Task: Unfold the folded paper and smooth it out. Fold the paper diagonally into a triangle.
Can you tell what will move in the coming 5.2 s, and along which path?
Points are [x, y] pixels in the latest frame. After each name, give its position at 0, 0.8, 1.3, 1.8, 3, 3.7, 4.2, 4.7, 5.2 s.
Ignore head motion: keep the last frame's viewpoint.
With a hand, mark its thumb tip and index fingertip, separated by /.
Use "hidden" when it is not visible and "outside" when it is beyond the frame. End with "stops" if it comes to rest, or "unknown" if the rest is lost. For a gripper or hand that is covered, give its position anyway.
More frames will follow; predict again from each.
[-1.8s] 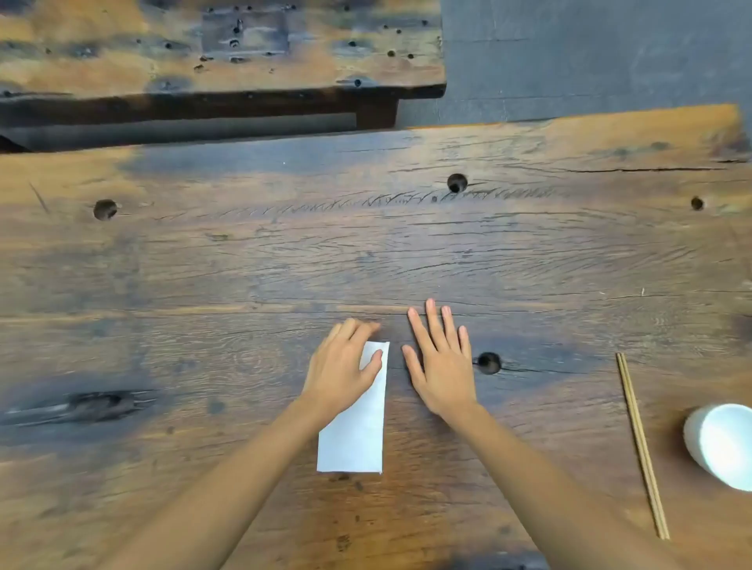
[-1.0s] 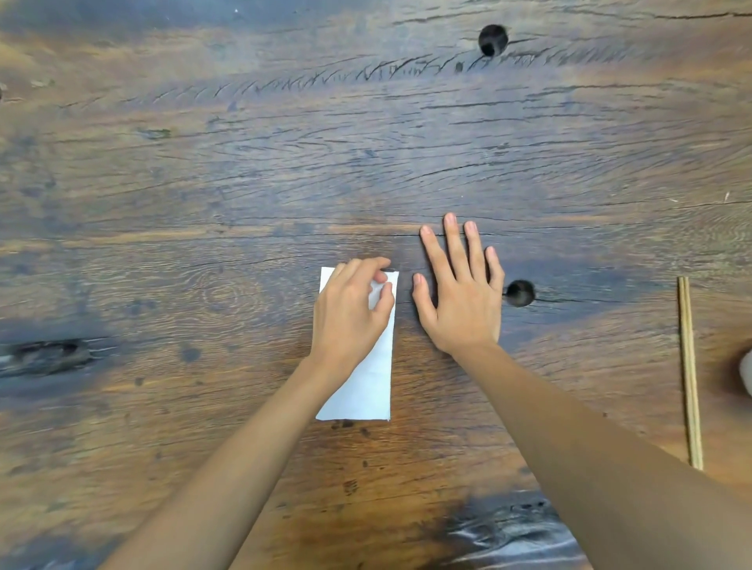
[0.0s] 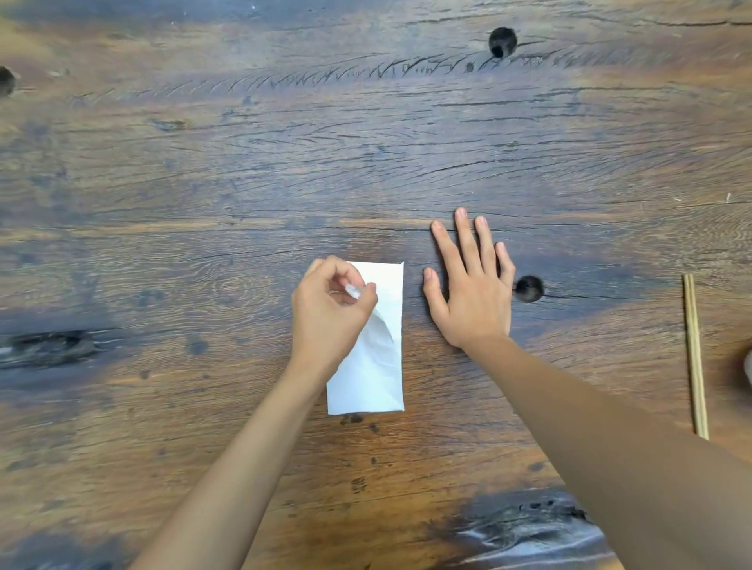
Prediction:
white paper napkin: [367, 338] [324, 339] [329, 333] [330, 332] [321, 328] [319, 327] [321, 331] [359, 363] [360, 351]
left hand: [371, 287]/[362, 289] [225, 278]/[215, 244] [367, 368]/[356, 296] [341, 326]/[324, 273] [290, 331]/[259, 282] [261, 286]/[216, 262] [254, 291]/[247, 295] [325, 363]/[324, 357] [368, 391]/[375, 376]
right hand: [435, 268]/[446, 222] [433, 266]/[445, 221] [434, 266]/[446, 221] [384, 288]/[386, 247] [406, 319]/[419, 274] [407, 392]/[458, 342] [404, 391]/[444, 340] stops

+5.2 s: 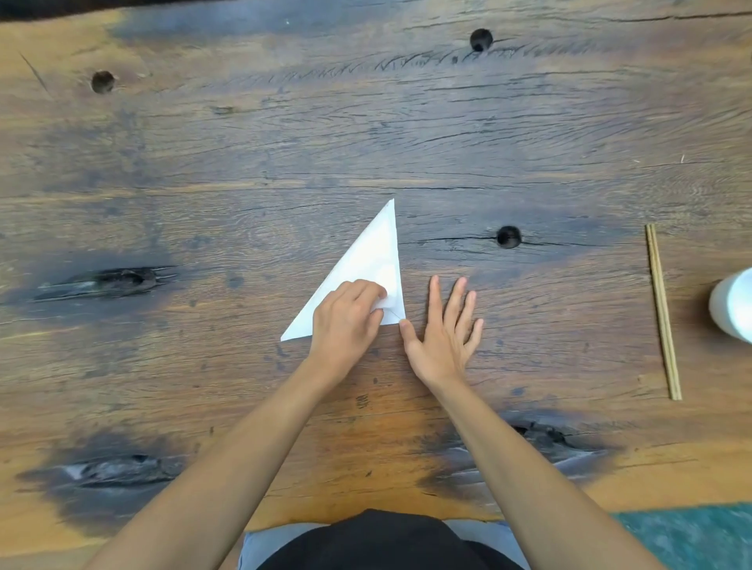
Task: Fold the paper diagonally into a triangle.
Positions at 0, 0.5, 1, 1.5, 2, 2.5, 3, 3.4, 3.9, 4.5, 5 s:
left hand: [371, 312]/[376, 300] [390, 326]/[394, 316] [393, 329]/[393, 316] [382, 339]/[380, 296] [341, 352]/[338, 307] [332, 329]/[301, 305] [334, 328]/[294, 306] [330, 332]/[294, 306] [329, 330]/[293, 306] [333, 334]/[299, 305] [280, 373]/[275, 330]
right hand: [405, 323]/[438, 279] [405, 324]/[439, 278] [412, 342]/[439, 278] [407, 312]/[437, 278] [410, 315]/[437, 280] [343, 314]/[327, 278] [407, 217]/[402, 178] [337, 322]/[316, 289] [390, 251]/[371, 219] [397, 254]/[371, 207] [403, 250]/[400, 226]

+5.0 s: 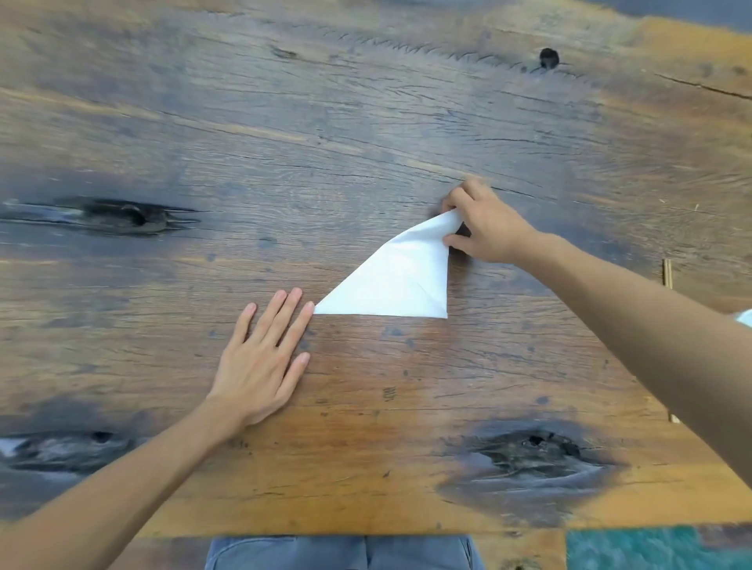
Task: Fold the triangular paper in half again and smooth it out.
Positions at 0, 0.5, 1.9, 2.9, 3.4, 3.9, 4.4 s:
white paper napkin: [405, 276] [407, 273] [379, 286] [381, 287] stops
left hand: [301, 351]/[301, 303] [304, 356]/[304, 303] [305, 355]/[300, 300] [306, 356]/[309, 303] [306, 357]/[309, 304] [305, 356]/[308, 304] [351, 327]/[349, 273]
right hand: [452, 241]/[451, 216] [446, 224]/[461, 194] [345, 308]/[341, 301] [339, 310]/[336, 300] [359, 290]/[363, 253] [416, 330]/[421, 290] [419, 296]/[422, 258]

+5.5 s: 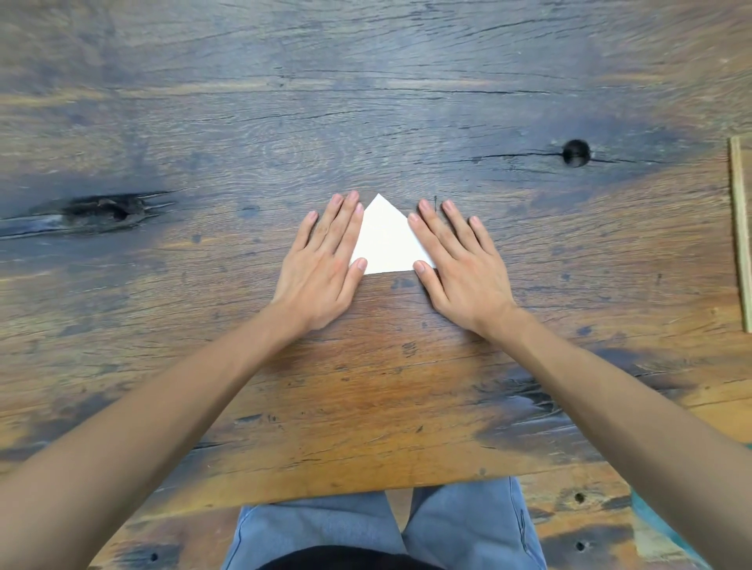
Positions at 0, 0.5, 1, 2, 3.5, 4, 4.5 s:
white paper napkin: [384, 244] [389, 248] [395, 248] [389, 250] [430, 252] [621, 256] outside
left hand: [359, 257]/[353, 206] [329, 275]/[319, 225] [391, 256]/[386, 203] [345, 281]/[324, 237] [416, 249]/[416, 259] [548, 267]/[550, 266] [728, 199]/[714, 208]
right hand: [421, 259]/[421, 212] [429, 269]/[428, 221] [413, 246]/[403, 204] [439, 244]/[445, 199] [447, 261]/[442, 246] [671, 271]/[665, 266] outside

